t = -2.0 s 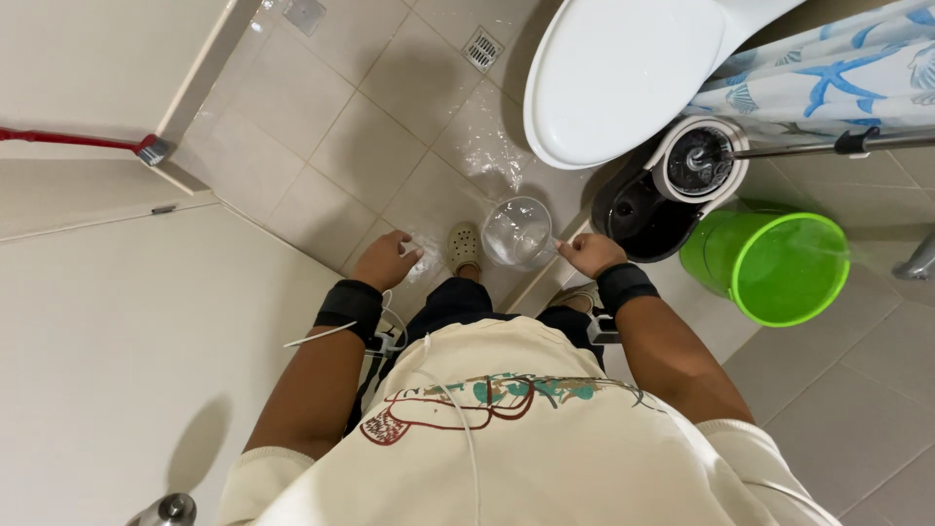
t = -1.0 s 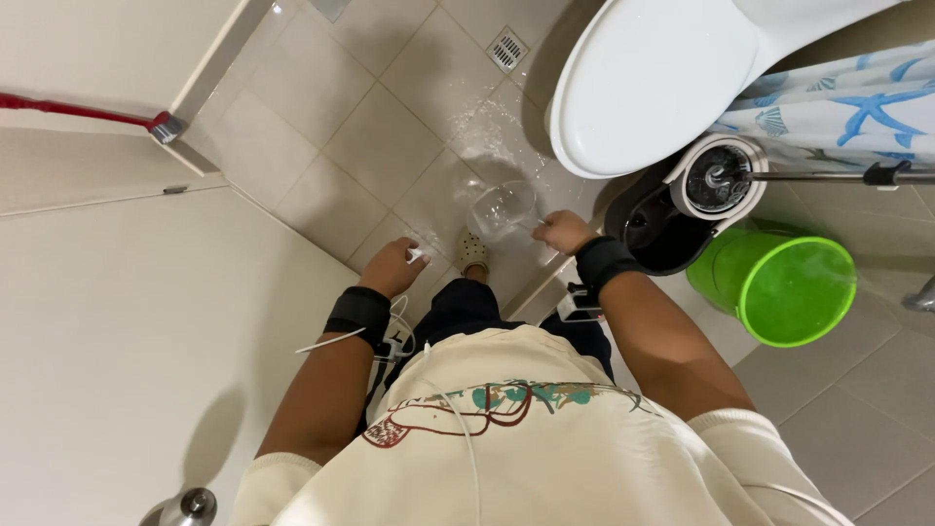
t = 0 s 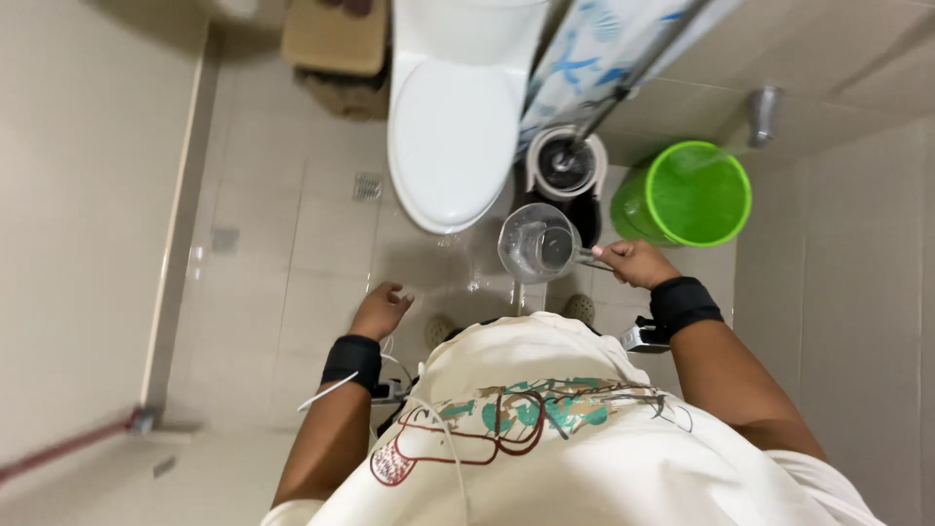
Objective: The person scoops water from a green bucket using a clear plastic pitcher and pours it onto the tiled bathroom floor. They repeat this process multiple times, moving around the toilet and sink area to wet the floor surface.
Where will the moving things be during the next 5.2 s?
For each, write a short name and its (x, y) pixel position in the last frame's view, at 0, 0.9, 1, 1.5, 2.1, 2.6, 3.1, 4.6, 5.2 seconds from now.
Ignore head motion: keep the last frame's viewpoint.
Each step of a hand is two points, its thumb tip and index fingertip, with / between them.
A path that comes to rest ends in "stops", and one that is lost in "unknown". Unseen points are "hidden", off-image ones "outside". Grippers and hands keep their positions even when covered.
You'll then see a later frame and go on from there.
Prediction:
clear plastic pitcher: (539, 244) (779, 246) (787, 242) (765, 255) (731, 210) (701, 192) (739, 213) (718, 176) (514, 172)
left hand: (413, 298)/(399, 288) (633, 229)/(618, 215) (646, 229)/(630, 215) (665, 249)/(647, 238) (623, 281)/(615, 273) (603, 275)/(589, 269) (716, 185)/(713, 172) (501, 219)/(492, 220) (310, 296)/(301, 294)
right hand: (594, 249)/(608, 270) (823, 270)/(808, 285) (828, 273)/(813, 290) (786, 280)/(775, 296) (723, 238)/(725, 240) (704, 222)/(698, 232) (760, 247)/(734, 257) (781, 201)/(789, 229) (579, 189)/(595, 218)

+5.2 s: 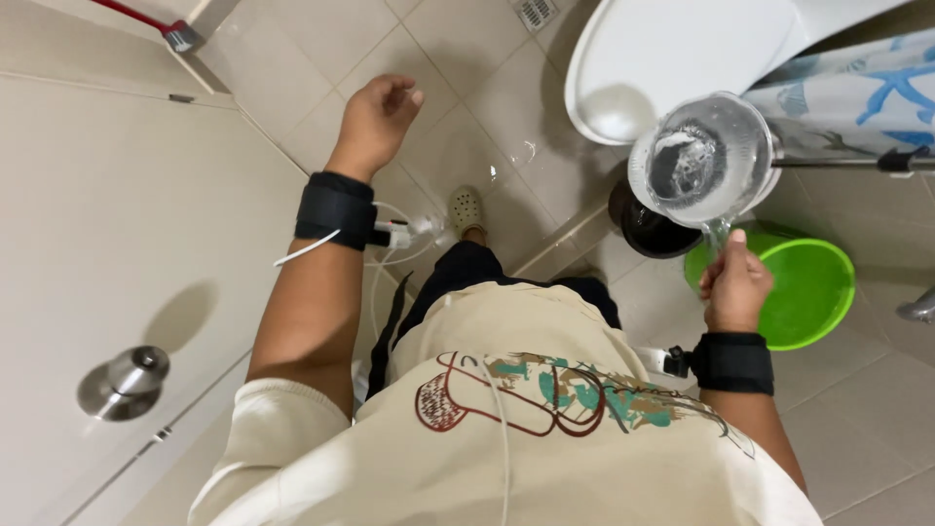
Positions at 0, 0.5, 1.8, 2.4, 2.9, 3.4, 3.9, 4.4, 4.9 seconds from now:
clear plastic pitcher: (703, 159) (588, 60) outside outside (446, 35) (515, 41) outside outside outside
left hand: (420, 98)/(411, 86) (283, 118)/(280, 113) outside outside outside outside outside outside outside
right hand: (740, 233)/(723, 270) (649, 116)/(644, 160) outside outside/(399, 36) (471, 81)/(466, 121) (523, 97)/(502, 139) outside/(482, 19) outside outside

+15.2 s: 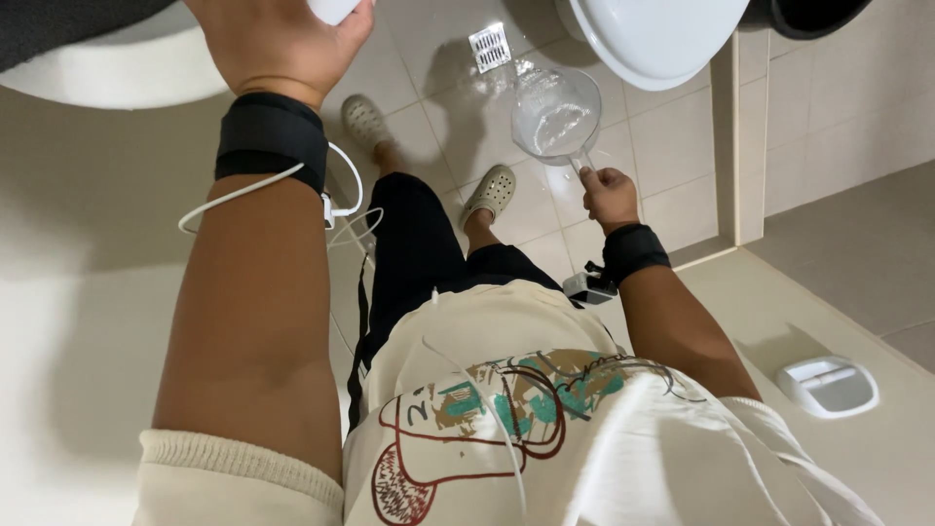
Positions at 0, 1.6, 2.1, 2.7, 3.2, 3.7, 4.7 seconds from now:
clear plastic pitcher: (557, 114) (599, 106) (598, 113) (611, 108) (600, 105) (606, 106) (584, 122)
right hand: (582, 166)/(585, 184) (621, 171)/(622, 189) (617, 173)/(616, 191) (628, 177)/(629, 197) (623, 171)/(623, 188) (629, 170)/(629, 191) (606, 179)/(608, 195)

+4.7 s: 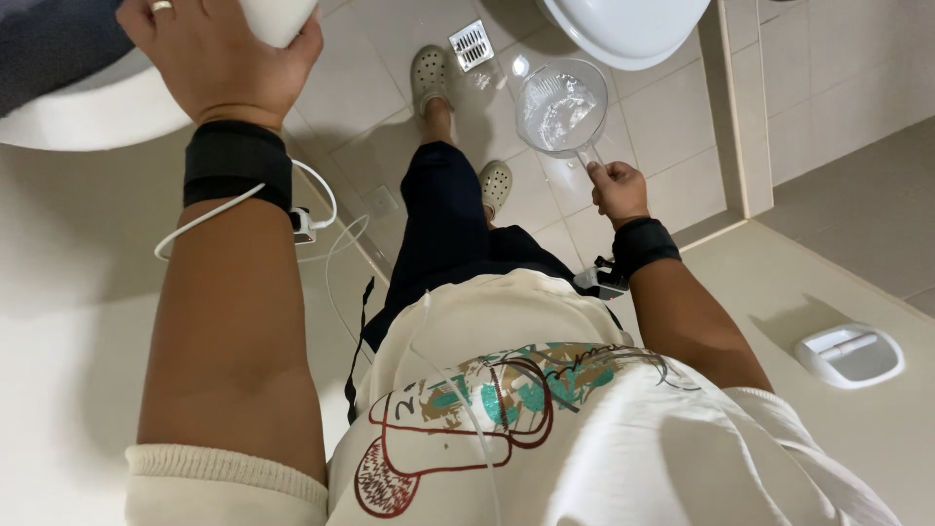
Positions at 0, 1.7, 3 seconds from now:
clear plastic pitcher: (562, 108) (541, 77) (541, 77)
right hand: (590, 163)/(594, 179) (560, 125)/(567, 142) (564, 129)/(570, 147)

